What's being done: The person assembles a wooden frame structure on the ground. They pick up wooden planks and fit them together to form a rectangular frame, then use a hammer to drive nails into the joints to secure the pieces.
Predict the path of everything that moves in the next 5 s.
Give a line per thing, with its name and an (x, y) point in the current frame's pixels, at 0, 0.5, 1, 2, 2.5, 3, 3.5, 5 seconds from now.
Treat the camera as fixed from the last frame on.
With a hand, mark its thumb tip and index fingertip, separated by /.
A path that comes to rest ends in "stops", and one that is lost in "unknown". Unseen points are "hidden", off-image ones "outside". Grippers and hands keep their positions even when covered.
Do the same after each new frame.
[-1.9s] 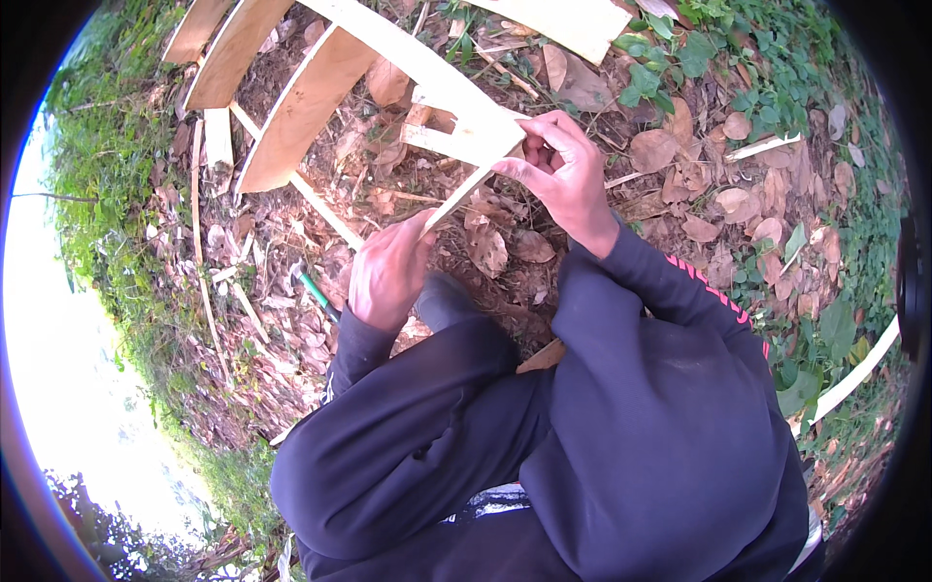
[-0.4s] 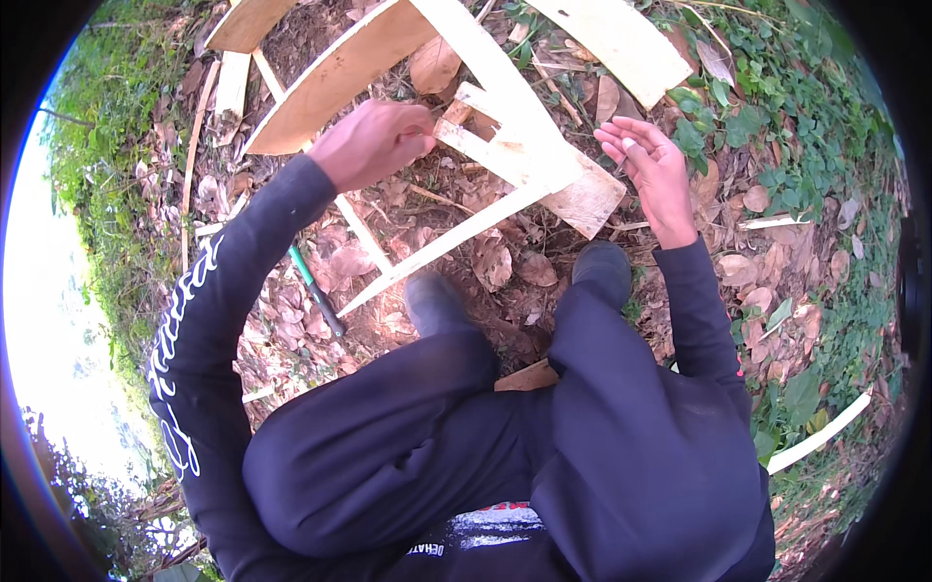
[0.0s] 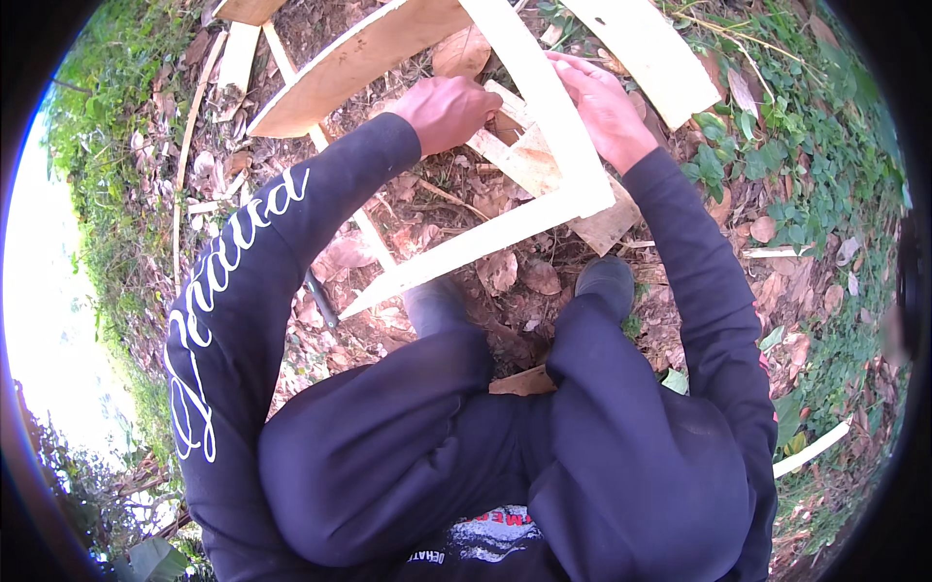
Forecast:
small metal nail: hidden hidden hidden hidden (461, 116) (515, 147) hidden (611, 187)
left hand: (479, 111)/(479, 112) (495, 119)/(495, 123) (470, 102)/(480, 102) (467, 129)/(479, 121) (446, 93)/(449, 103) (503, 120)/(505, 128) (577, 174)/(575, 172) (533, 124)/(526, 98)
right hand: (558, 68)/(542, 59) (552, 107)/(536, 99) (611, 123)/(594, 109) (566, 117)/(555, 99) (608, 206)/(604, 159) (592, 198)/(587, 157) (593, 195)/(586, 156) (618, 187)/(615, 175)

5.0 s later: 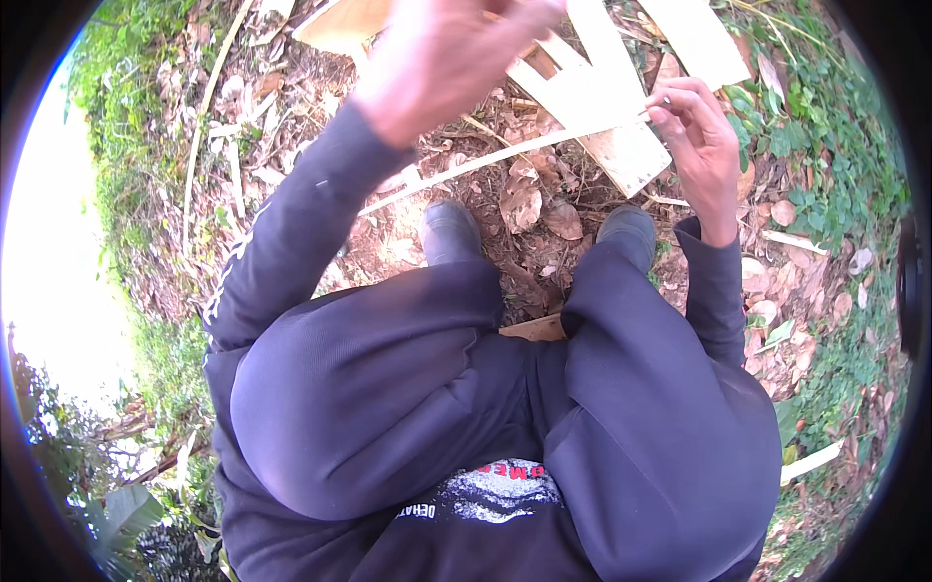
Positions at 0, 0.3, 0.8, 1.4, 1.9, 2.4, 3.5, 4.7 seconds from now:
claw hammer with green handle: (330, 208) (330, 208) (330, 208) (321, 186) (230, 214) (240, 32) (591, 126) (600, 117)
pale wooden plank with pointed end: (495, 157) (495, 157) (495, 157) (495, 157) (495, 157) (495, 157) (495, 157) (527, 141)
left hand: (578, 17)/(570, 5) (267, 153)/(271, 144) (315, 237)/(317, 236) (347, 224)/(327, 224) (270, 253)/(272, 246) (261, 126)/(298, 90) (496, 175)/(493, 155) (516, 168)/(514, 147)
right hand: (650, 110)/(647, 100) (657, 112)/(655, 102) (658, 114)/(655, 103) (657, 118)/(655, 107) (645, 118)/(644, 106) (642, 116)/(640, 104) (633, 122)/(631, 108) (589, 120)/(602, 79)

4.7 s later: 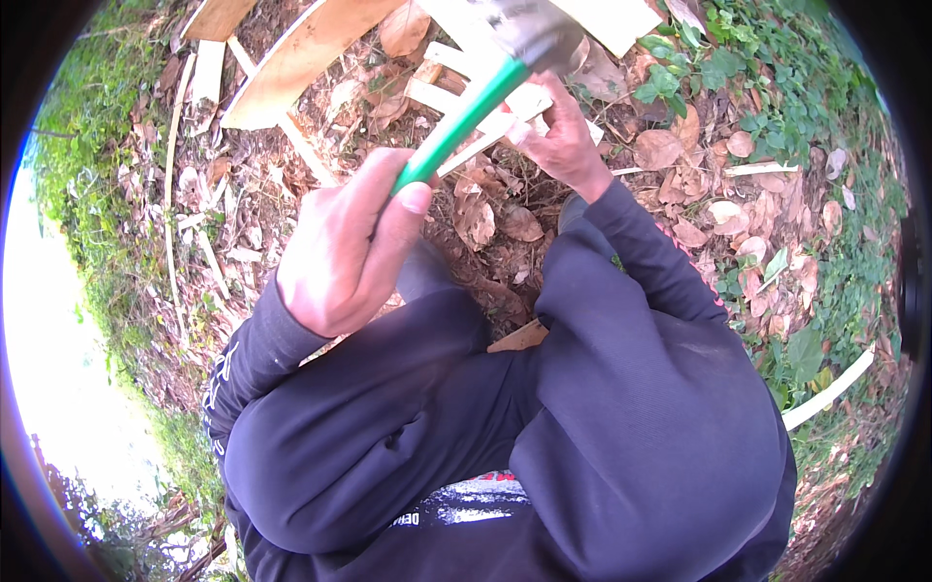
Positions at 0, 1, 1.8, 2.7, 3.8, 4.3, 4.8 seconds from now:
claw hammer with green handle: (463, 122) (469, 129) (443, 137) (397, 85) (426, 126) stops
pale wooden plank with pointed end: (460, 159) (464, 154) (442, 169) (435, 176) (446, 175) stops
left hand: (420, 194)/(420, 174) (423, 202)/(426, 176) (412, 192)/(414, 171) (366, 169)/(383, 164) (439, 199)/(414, 170) (428, 184)/(409, 157) (426, 186)/(408, 157)
right hand: (505, 121)/(506, 77) (507, 123)/(504, 66) (505, 123)/(504, 72) (507, 125)/(504, 72) (518, 142)/(497, 83) (518, 133)/(505, 71) (535, 122)/(522, 75)

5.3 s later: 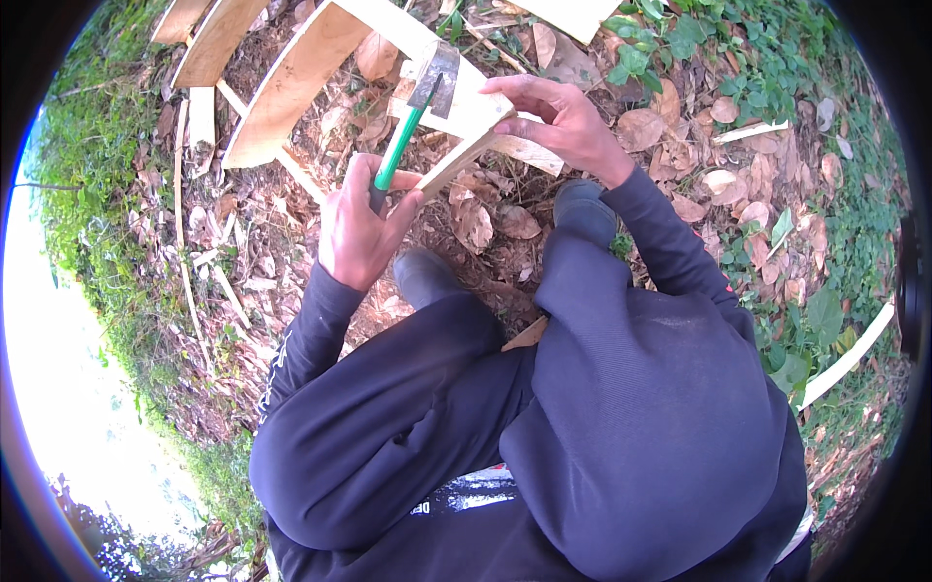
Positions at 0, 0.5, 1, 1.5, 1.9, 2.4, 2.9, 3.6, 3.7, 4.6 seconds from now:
claw hammer with green handle: (402, 135) (400, 135) (407, 129) (425, 128) (421, 129) (416, 131) (417, 124) (412, 118) stops
left hand: (415, 198)/(391, 174) (418, 198)/(394, 178) (419, 196)/(398, 180) (418, 192)/(398, 168) (425, 195)/(401, 175) (419, 196)/(396, 169) (425, 190)/(402, 163) (426, 187)/(401, 167) (425, 187)/(400, 167) (425, 184)/(402, 156)
right hand: (502, 128)/(482, 88) (503, 127)/(484, 90) (503, 128)/(487, 88) (506, 130)/(494, 89) (501, 135)/(489, 90) (499, 133)/(495, 73) (500, 123)/(495, 67) (503, 123)/(491, 84) stops

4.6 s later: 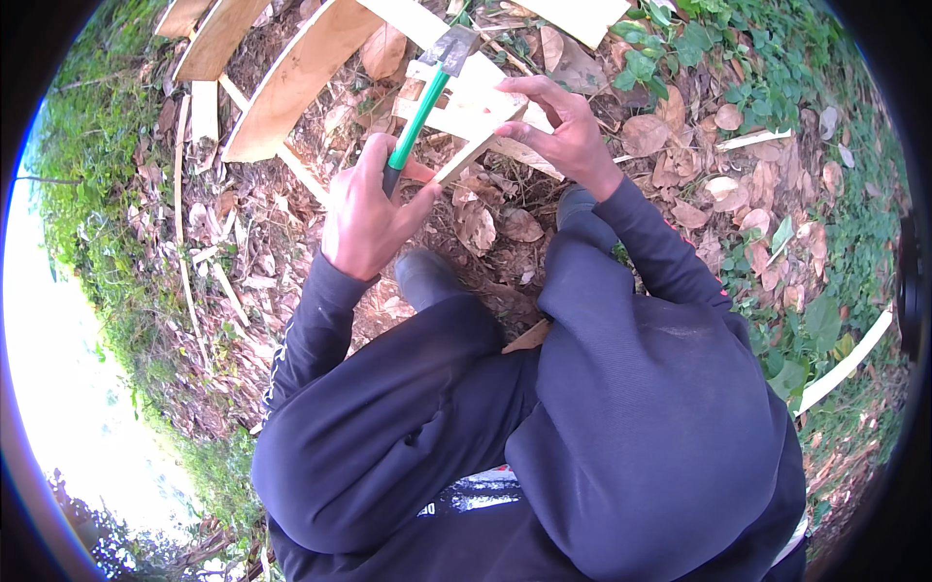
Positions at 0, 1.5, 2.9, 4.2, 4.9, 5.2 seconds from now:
claw hammer with green handle: (419, 115) (403, 112) (394, 129) (394, 127) (375, 117) (400, 141)
pale wooden plank with pointed end: (444, 175) (430, 192) (439, 178) (440, 183) (422, 199) (424, 195)
left hand: (432, 186)/(409, 157) (390, 187)/(382, 180) (421, 194)/(403, 178) (423, 193)/(408, 178) (366, 174)/(361, 180) (388, 196)/(379, 177)
right hand: (501, 136)/(499, 87) (497, 127)/(503, 90) (512, 128)/(498, 89) (510, 120)/(496, 86) (505, 128)/(489, 114) (509, 130)/(488, 113)

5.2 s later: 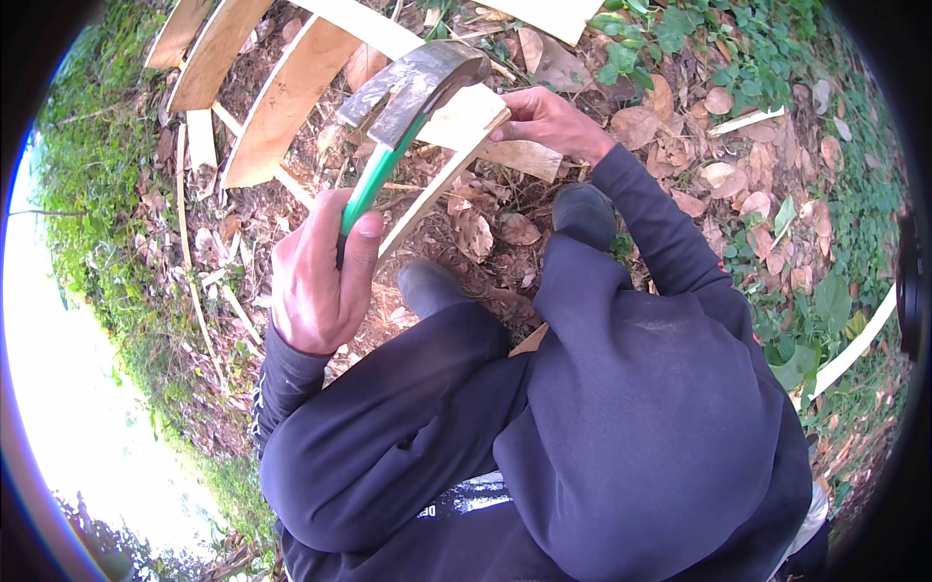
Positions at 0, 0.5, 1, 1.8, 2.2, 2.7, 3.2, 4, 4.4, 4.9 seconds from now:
claw hammer with green handle: (379, 163) (383, 155) (388, 160) (402, 149) (409, 143) (408, 143) (407, 144) (408, 140) stops
pale wooden plank with pointed end: (417, 208) (414, 209) (416, 206) (438, 187) stops
left hand: (371, 217)/(363, 199) (376, 211)/(367, 201) (378, 215)/(370, 207) (424, 203)/(403, 185) (423, 195)/(399, 183) (420, 198)/(404, 179) stops
right hand: (493, 137)/(473, 121) (490, 134)/(470, 119) (492, 135)/(473, 120) (496, 125)/(484, 104) (499, 119)/(490, 79) (498, 121)/(479, 82) (505, 115)/(484, 86) (502, 122)/(482, 86) (499, 122)/(483, 88) (497, 126)/(483, 80)

